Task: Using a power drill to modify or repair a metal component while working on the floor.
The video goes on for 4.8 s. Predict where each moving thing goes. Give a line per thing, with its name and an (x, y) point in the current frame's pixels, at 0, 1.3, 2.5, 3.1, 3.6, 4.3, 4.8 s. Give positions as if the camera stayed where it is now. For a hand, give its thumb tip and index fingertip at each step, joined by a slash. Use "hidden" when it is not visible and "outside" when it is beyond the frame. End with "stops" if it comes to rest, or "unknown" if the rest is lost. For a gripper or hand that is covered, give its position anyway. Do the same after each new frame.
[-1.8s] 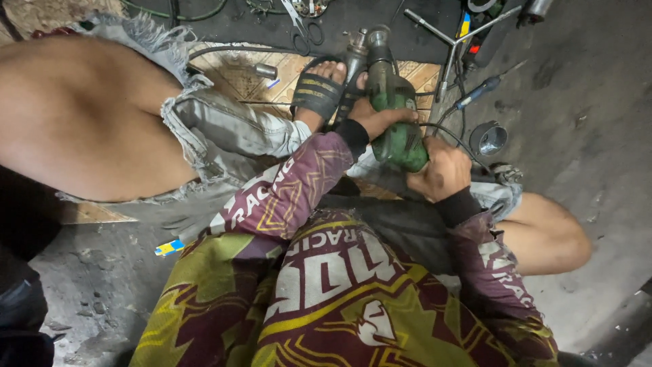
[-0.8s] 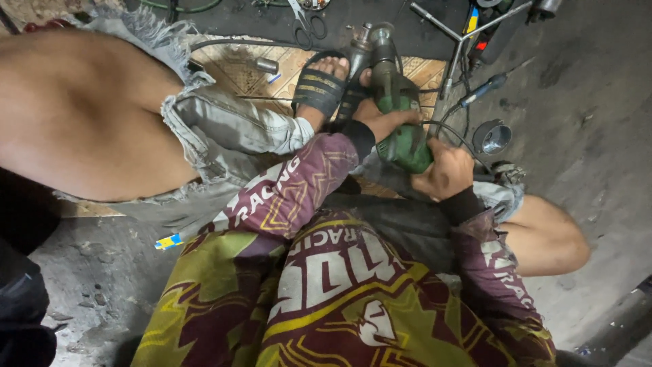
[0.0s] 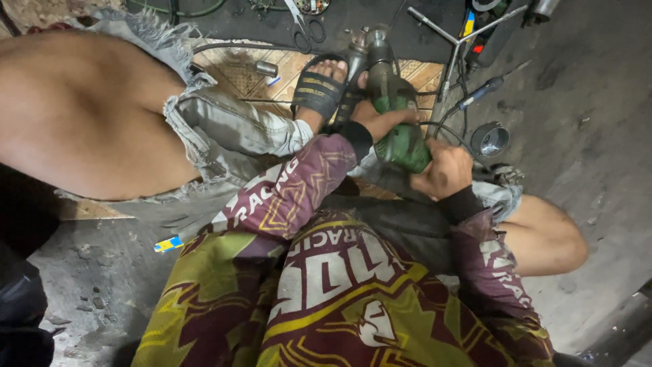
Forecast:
green power drill: (394, 112) (394, 103) (395, 99) (396, 99) (395, 98) (383, 94) (379, 95)
left hand: (416, 113)/(398, 103) (420, 113)/(402, 104) (421, 109)/(403, 104) (426, 110)/(404, 106) (425, 105)/(402, 100) (417, 99)/(388, 98) (414, 96)/(388, 96)
right hand: (416, 168)/(428, 155) (415, 157)/(426, 148) (411, 161)/(423, 148) (414, 153)/(423, 140) (414, 155)/(421, 140) (406, 155)/(411, 136) (404, 144)/(411, 139)

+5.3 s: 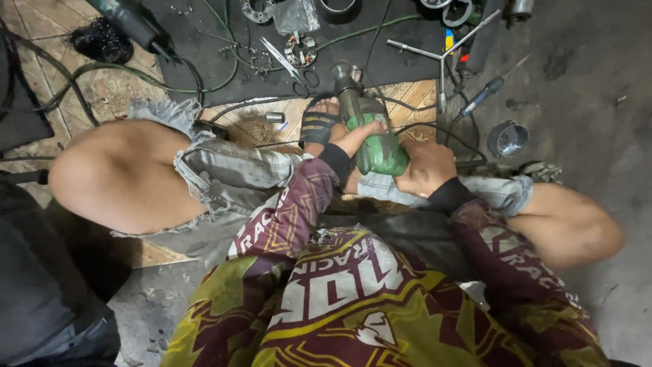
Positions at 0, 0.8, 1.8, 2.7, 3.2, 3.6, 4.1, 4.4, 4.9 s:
green power drill: (368, 125) (372, 124) (369, 125) (376, 125) (376, 126) (370, 127) (364, 125) (371, 127) (385, 126)
left hand: (395, 124)/(379, 128) (399, 128)/(382, 131) (391, 123)/(376, 129) (403, 130)/(386, 131) (403, 130)/(384, 130) (399, 132)/(379, 134) (396, 125)/(378, 128) (400, 130)/(383, 131) (412, 125)/(395, 126)
right hand: (396, 159)/(405, 159) (404, 163)/(414, 164) (401, 161)/(408, 161) (409, 169)/(416, 164) (406, 168)/(414, 166) (401, 173)/(408, 164) (398, 167)/(404, 163) (406, 176)/(409, 167) (414, 182)/(424, 163)

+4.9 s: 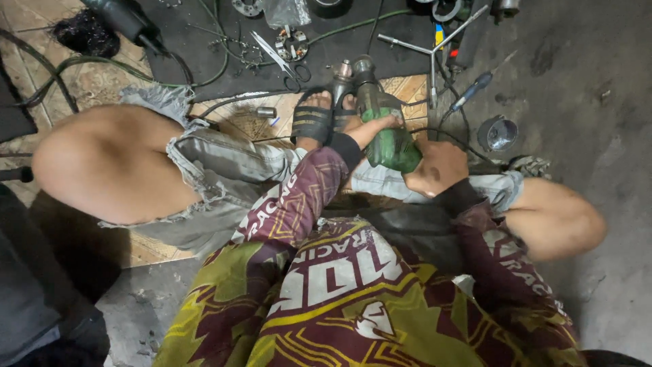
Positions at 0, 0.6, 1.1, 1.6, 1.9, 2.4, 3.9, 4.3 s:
green power drill: (381, 119) (379, 121) (372, 123) (362, 124) (357, 122) (364, 125) (372, 128) (404, 104)
left hand: (407, 118)/(390, 119) (406, 120)/(386, 117) (396, 128)/(382, 132) (387, 122)/(372, 129) (381, 121)/(366, 131) (390, 126)/(376, 129) (396, 128)/(381, 126) (428, 118)/(409, 111)
right hand: (409, 175)/(419, 156) (406, 169)/(416, 164) (402, 175)/(409, 162) (394, 165)/(401, 162) (389, 165)/(397, 158) (397, 172)/(403, 165) (391, 179)/(403, 159) (393, 157)/(439, 101)

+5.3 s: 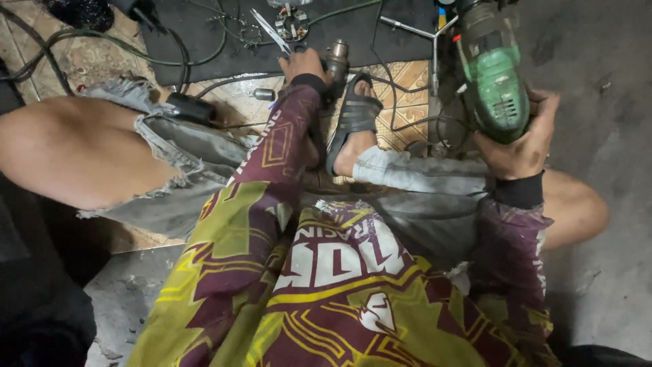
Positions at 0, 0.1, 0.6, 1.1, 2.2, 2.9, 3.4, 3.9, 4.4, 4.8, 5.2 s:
green power drill: (489, 63) (485, 67) (453, 75) (416, 99) (370, 118) (362, 123) (358, 120) (363, 116) stops
metal motor armature: (335, 64) (335, 63) (338, 63) (333, 87) stops
left hand: (329, 78)/(313, 66) (331, 77)/(314, 65) (344, 77)/(319, 64) (343, 70)/(331, 63) (385, 126)/(374, 126) (380, 133)/(368, 135) (376, 131)/(363, 132) (380, 126)/(371, 124) (384, 128)/(372, 123) stops
right hand: (478, 126)/(525, 95) (478, 130)/(519, 96) (451, 133)/(492, 99) (424, 159)/(453, 116) (394, 180)/(406, 134) (385, 169)/(391, 132) (382, 172)/(386, 152) (388, 163)/(397, 145) (390, 155)/(399, 149) (391, 157)/(397, 146) (394, 159)/(401, 144)

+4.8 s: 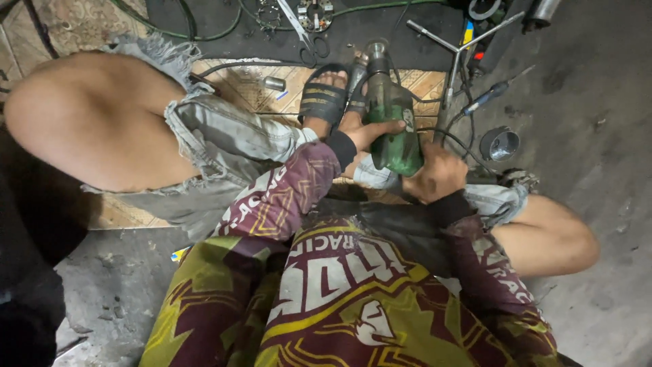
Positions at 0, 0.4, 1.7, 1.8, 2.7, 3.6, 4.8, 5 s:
green power drill: (390, 111) (388, 111) (379, 111) (380, 111) (391, 109) (393, 110) (375, 104) (375, 105)
left hand: (407, 126)/(389, 117) (411, 125)/(393, 115) (400, 122)/(380, 120) (399, 124)/(378, 122) (413, 120)/(394, 107) (408, 122)/(375, 95) (393, 111)/(373, 114) (391, 109)/(373, 112)
right hand: (412, 154)/(418, 143) (410, 156)/(419, 142) (405, 148)/(411, 133) (401, 164)/(408, 141) (410, 160)/(423, 129) (405, 168)/(423, 137) (399, 164)/(406, 123) (396, 163)/(407, 123)

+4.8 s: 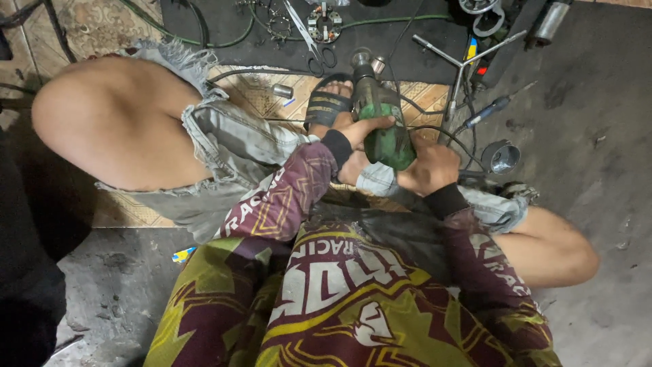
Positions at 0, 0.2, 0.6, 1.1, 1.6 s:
green power drill: (379, 113) (379, 114) (385, 116) (433, 108) (581, 92)
left hand: (396, 120)/(377, 123) (395, 118)/(377, 121) (405, 127)/(384, 127) (457, 133)/(433, 115) (565, 152)/(552, 62)
right hand: (402, 172)/(409, 132) (399, 171)/(410, 132) (405, 169)/(415, 140) (435, 172)/(452, 143) (560, 108)/(575, 81)

